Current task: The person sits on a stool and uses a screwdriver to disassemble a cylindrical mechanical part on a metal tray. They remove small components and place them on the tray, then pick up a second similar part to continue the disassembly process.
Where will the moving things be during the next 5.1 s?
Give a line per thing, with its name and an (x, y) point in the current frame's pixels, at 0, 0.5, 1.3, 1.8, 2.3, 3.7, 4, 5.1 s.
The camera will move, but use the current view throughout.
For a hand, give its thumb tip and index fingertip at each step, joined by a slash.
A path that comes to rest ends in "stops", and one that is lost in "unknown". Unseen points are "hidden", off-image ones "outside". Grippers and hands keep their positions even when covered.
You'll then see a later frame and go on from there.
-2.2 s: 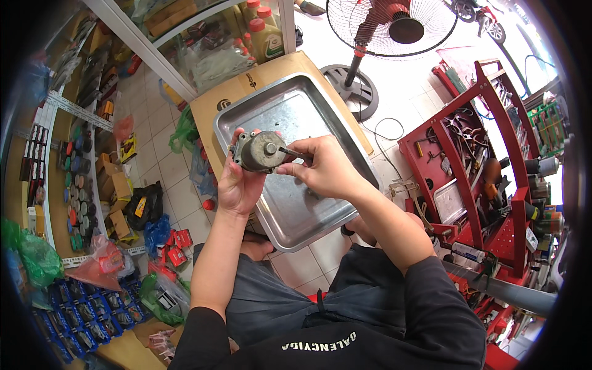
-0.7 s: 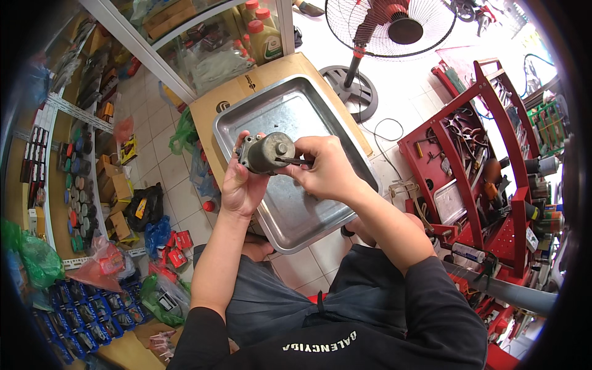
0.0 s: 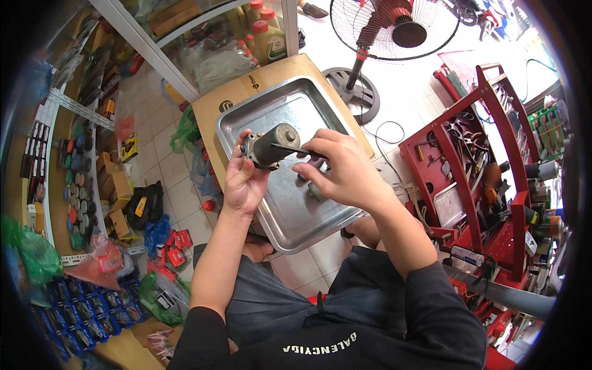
grey cylindrical starter motor: (272, 146) (275, 147) (277, 148) (279, 148) (284, 149) (289, 154) (290, 153) (275, 154)
long black screwdriver shaft: (305, 153) (333, 176) (333, 176) (333, 176) (295, 176) (290, 181) (296, 180) (350, 138)
left hand: (245, 160)/(247, 129) (263, 163)/(250, 132) (268, 164)/(254, 134) (268, 165)/(254, 133) (273, 170)/(261, 135) (278, 175)/(265, 137) (273, 173)/(264, 135) (243, 157)/(267, 136)
right hand: (301, 168)/(305, 155) (316, 187)/(299, 166) (319, 184)/(304, 160) (314, 185)/(302, 163) (279, 174)/(281, 164) (283, 181)/(284, 170) (294, 176)/(296, 166) (351, 135)/(335, 128)

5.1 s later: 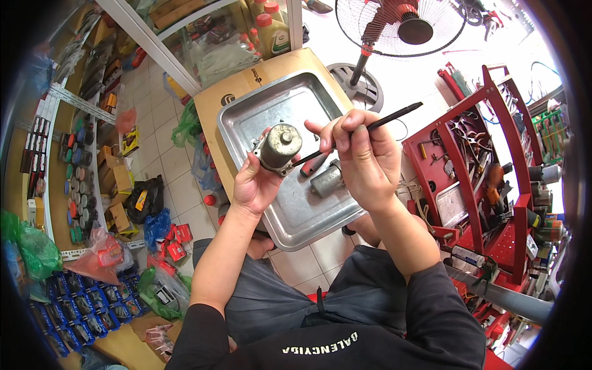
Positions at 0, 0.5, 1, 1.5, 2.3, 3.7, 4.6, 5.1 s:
grey cylindrical starter motor: (278, 148) (279, 148) (284, 148) (291, 152) stops
long black screwdriver shaft: (357, 134) (356, 136) (340, 128) (341, 126) (342, 131) (345, 131) (343, 138) (342, 139)
left hand: (246, 151)/(270, 129) (248, 152)/(273, 131) (252, 150)/(279, 134) (261, 153)/(283, 135) (254, 151)/(281, 139) stops
right hand: (359, 131)/(342, 124) (352, 135)/(335, 128) (323, 141)/(320, 99) (330, 138)/(336, 83) (334, 138)/(331, 99) (324, 143)/(325, 108) (332, 147)/(328, 136) (333, 146)/(331, 142)

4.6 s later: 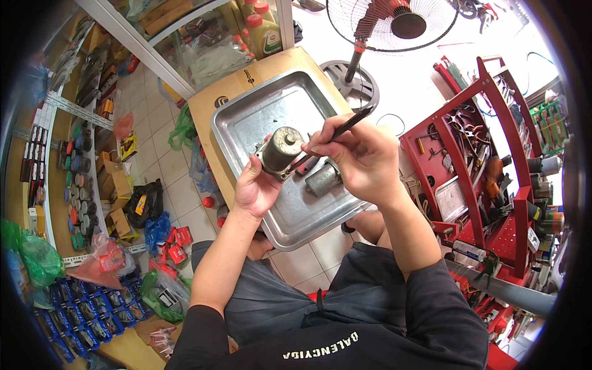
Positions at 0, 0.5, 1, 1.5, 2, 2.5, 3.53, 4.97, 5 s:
grey cylindrical starter motor: (280, 151) (282, 153) (249, 143) (253, 145) (281, 160) (282, 159) (275, 158) (291, 165) (291, 165)
long black screwdriver shaft: (333, 136) (333, 136) (360, 109) (332, 135) (305, 156) (315, 163) (312, 162) (325, 133) (324, 133)
left hand: (248, 152)/(277, 138) (248, 154)/(274, 139) (217, 150)/(248, 129) (220, 158)/(237, 124) (279, 177)/(273, 139) (284, 180)/(279, 143) (277, 173)/(271, 137) (260, 156)/(290, 141) (260, 156)/(290, 141)
right hand: (323, 145)/(318, 135) (323, 145)/(321, 140) (366, 103)/(357, 93) (319, 136)/(321, 135) (292, 165)/(287, 152) (295, 179)/(290, 168) (293, 172)/(287, 164) (320, 140)/(310, 131) (320, 140)/(311, 131)

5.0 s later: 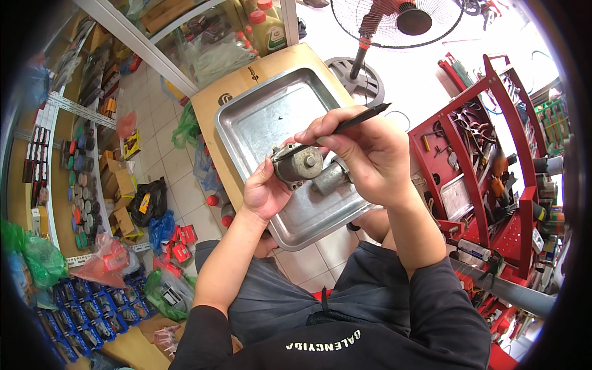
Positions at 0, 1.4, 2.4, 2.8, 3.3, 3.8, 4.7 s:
right hand: (329, 139)/(319, 130) (313, 154)/(307, 104) (316, 140)/(314, 98) (312, 135)/(315, 93) (316, 143)/(313, 106) (313, 141)/(316, 101) (317, 142)/(311, 108)

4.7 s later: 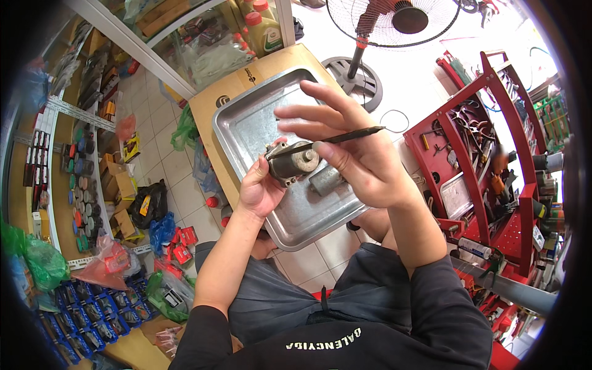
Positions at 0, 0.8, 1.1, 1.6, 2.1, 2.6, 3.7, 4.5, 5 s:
grey cylindrical starter motor: (291, 161) (290, 164) (288, 162) (284, 158) (230, 133) (250, 137) (276, 193) (285, 201) (289, 205)
long black screwdriver shaft: (327, 142) (329, 145) (327, 150) (355, 113) (311, 118) (316, 118) (325, 143) (324, 157) (320, 171)
left hand: (259, 155)/(284, 139) (259, 159)/(281, 138) (258, 159)/(280, 138) (250, 158)/(268, 134) (208, 149)/(229, 123) (219, 146)/(248, 123) (255, 174)/(281, 153) (265, 184)/(281, 164) (272, 196)/(286, 177)
right hand: (311, 143)/(304, 110) (311, 151)/(315, 145) (305, 158)/(308, 150) (358, 104)/(347, 87) (279, 122)/(283, 117) (305, 128)/(304, 122) (302, 156)/(296, 150) (305, 173)/(299, 166) (306, 185)/(300, 174)

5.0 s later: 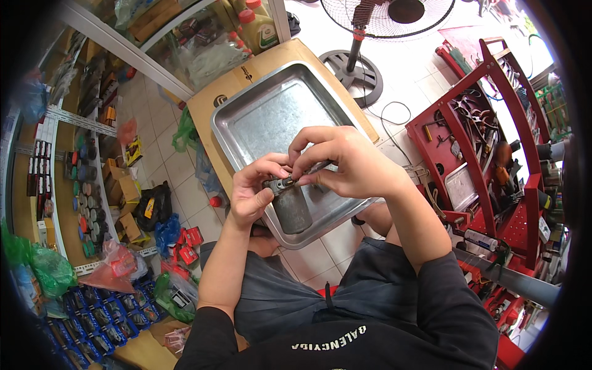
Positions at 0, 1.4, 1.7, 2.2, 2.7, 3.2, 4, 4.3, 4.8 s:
grey cylindrical starter motor: (289, 203) (289, 208) (290, 208) (289, 207) (288, 206) (286, 202) (281, 189) stops
long black screwdriver shaft: (319, 167) (323, 190) (323, 188) (319, 181) (318, 177) (370, 114) (349, 103) (364, 107) (357, 115)
left hand: (271, 195)/(285, 175) (273, 203)/(282, 187) (273, 202)/(283, 187) (270, 200)/(281, 186) (268, 199)/(278, 184) (267, 194)/(276, 180) (260, 178)/(268, 163) (262, 179)/(270, 164) (265, 180)/(272, 164)
right hand: (305, 182)/(298, 171) (313, 191)/(308, 183) (314, 196)/(308, 184) (305, 195)/(304, 181) (305, 195)/(303, 180) (364, 116)/(343, 91) (344, 99)/(329, 96) (363, 112)/(344, 101) (343, 125)/(326, 118)

